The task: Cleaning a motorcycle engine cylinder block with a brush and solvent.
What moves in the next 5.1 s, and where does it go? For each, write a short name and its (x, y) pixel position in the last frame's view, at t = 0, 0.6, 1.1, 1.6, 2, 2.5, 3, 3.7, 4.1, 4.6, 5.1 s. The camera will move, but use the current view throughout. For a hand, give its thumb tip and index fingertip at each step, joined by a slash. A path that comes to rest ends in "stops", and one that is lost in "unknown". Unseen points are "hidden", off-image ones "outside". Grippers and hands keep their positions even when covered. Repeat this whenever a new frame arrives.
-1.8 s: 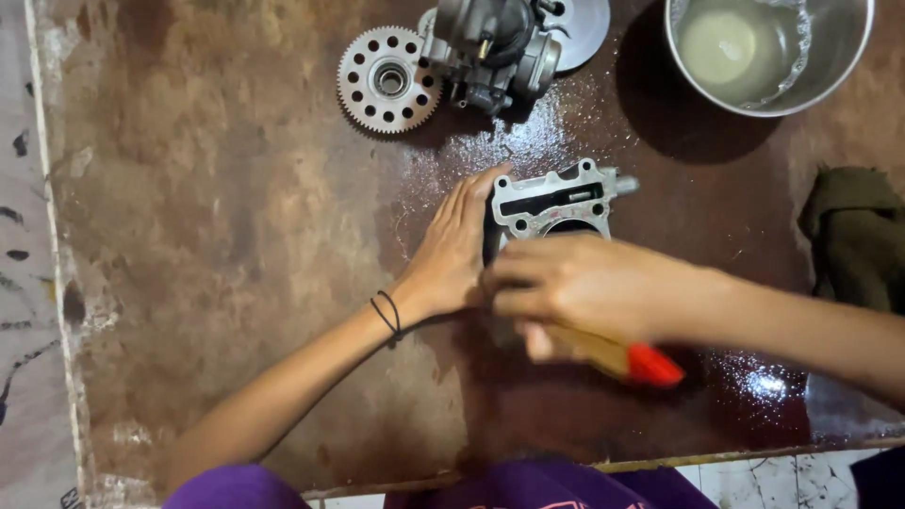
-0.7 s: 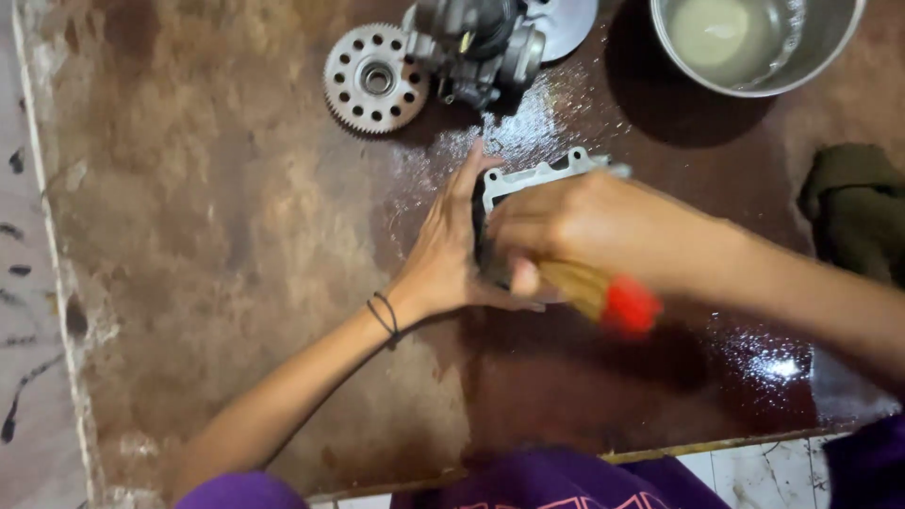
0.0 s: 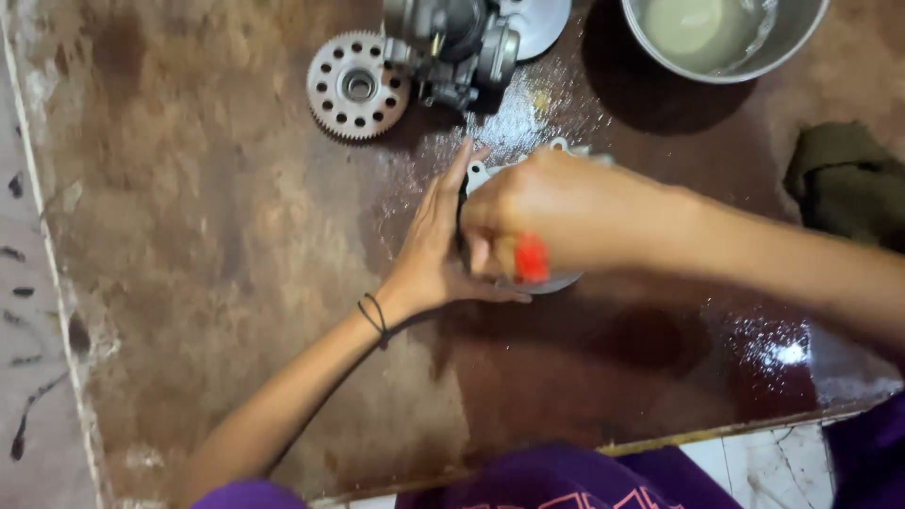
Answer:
yellow paintbrush with red tip: (512, 254) (574, 315) (577, 247) (723, 191) (687, 303) (690, 313) (738, 220) (726, 198) (727, 189) (722, 184) (740, 188)
metal engine cylinder block: (530, 219) (533, 212) (533, 213) (535, 219) (531, 217) (534, 216) (544, 216) (538, 194) stops
left hand: (518, 298)/(461, 141) (514, 291)/(501, 171) (517, 295)/(464, 142) (523, 298)/(464, 154) (521, 299)/(510, 170) (509, 297)/(522, 160) (515, 294)/(527, 159) (516, 277)/(520, 141) stops
right hand: (500, 262)/(494, 249) (520, 320)/(518, 280) (545, 282)/(528, 279) (689, 148)/(649, 168) (617, 284)/(605, 251) (614, 312)/(605, 275) (651, 202)/(638, 212) (692, 164)/(659, 170) (659, 159)/(644, 167) (669, 158)/(652, 167) (687, 153)/(663, 164)

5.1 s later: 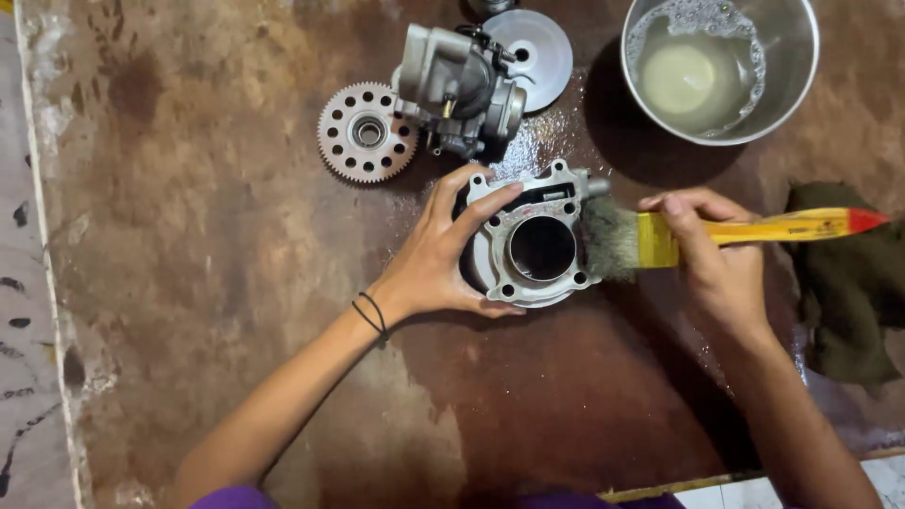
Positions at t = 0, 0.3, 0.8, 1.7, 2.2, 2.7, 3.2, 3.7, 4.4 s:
yellow paintbrush with red tip: (721, 233) (725, 227) (710, 225) (714, 189) (728, 235) (742, 337) (712, 304) (674, 305) (693, 275)
left hand: (514, 315)/(514, 188) (516, 317)/(514, 191) (511, 321)/(499, 182) (515, 321)/(492, 173) (518, 318)/(495, 171) (519, 313)/(515, 189) (519, 313)/(514, 192) (522, 310)/(517, 190) (518, 309)/(506, 181)
right hand: (671, 200)/(650, 209) (650, 194)/(636, 201) (636, 215)/(629, 225) (624, 166)/(629, 176) (644, 213)/(642, 228) (638, 268)/(640, 271) (620, 255)/(626, 260) (582, 277)/(590, 283) (605, 240)/(611, 253)

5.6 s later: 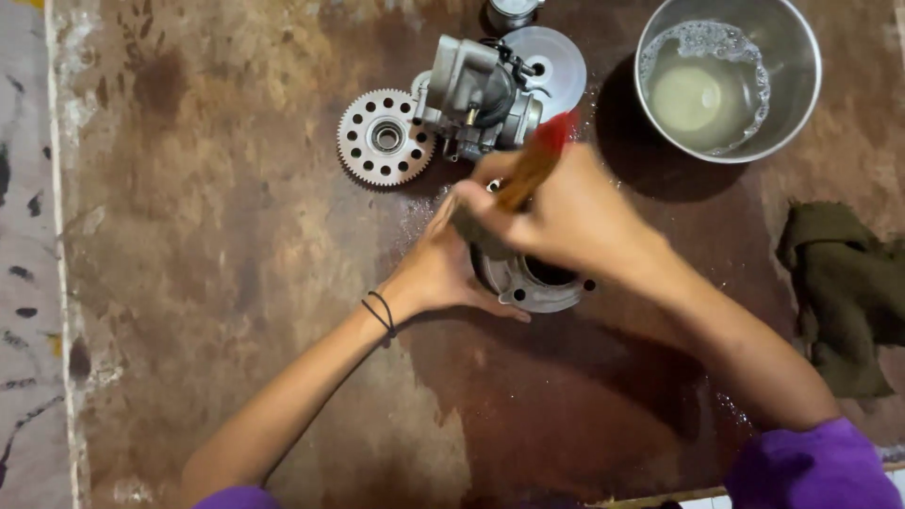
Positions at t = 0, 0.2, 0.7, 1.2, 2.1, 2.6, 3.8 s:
yellow paintbrush with red tip: (518, 187) (634, 129) (676, 134) (686, 215) (625, 329) (652, 283) (816, 373)
left hand: (515, 321)/(502, 186) (523, 317)/(492, 172) (524, 321)/(514, 179) (520, 321)/(509, 185) (523, 322)/(531, 187) (529, 327)/(545, 181) (531, 323)/(606, 186)
right hand: (467, 197)/(482, 199) (543, 147)/(554, 142) (603, 155)/(612, 157) (601, 206)/(614, 210) (568, 281)/(592, 295) (590, 251)/(613, 275) (762, 322)/(748, 331)

